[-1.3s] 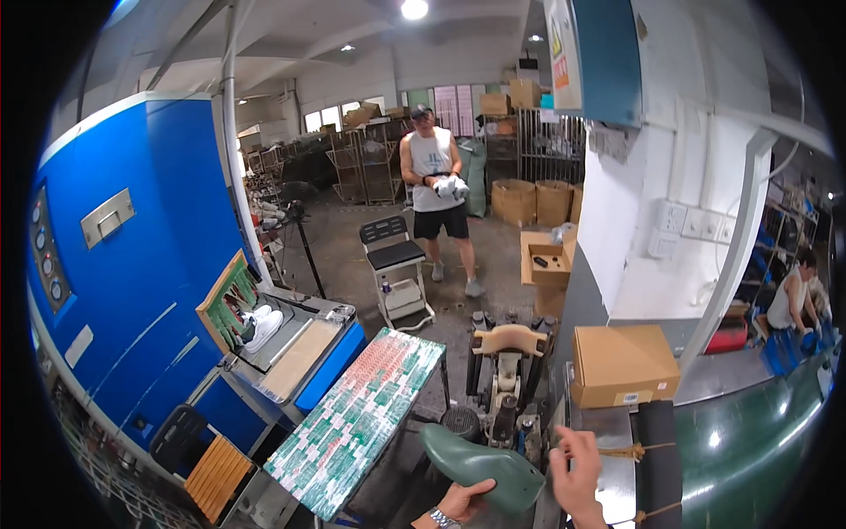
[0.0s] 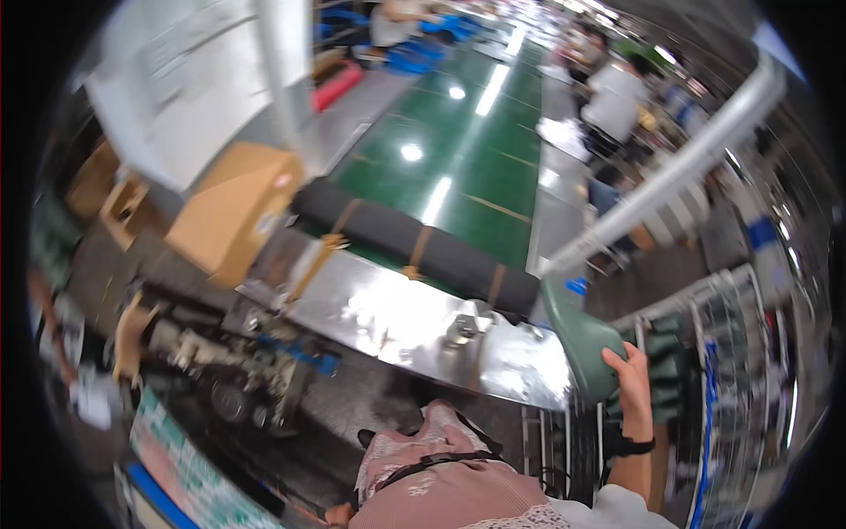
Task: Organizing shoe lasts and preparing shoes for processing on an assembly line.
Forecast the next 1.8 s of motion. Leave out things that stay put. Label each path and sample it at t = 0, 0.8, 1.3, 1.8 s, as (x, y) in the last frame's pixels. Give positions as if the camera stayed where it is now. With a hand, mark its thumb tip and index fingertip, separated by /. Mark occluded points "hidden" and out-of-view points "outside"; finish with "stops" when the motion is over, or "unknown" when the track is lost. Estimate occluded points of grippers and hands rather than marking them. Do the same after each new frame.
left hand: (355, 506)/(350, 506) (337, 476)/(325, 477) (209, 488)/(183, 495) (191, 487)/(184, 485)
right hand: (608, 354)/(607, 345) (530, 266)/(546, 252) (473, 284)/(491, 260) (467, 312)/(471, 296)

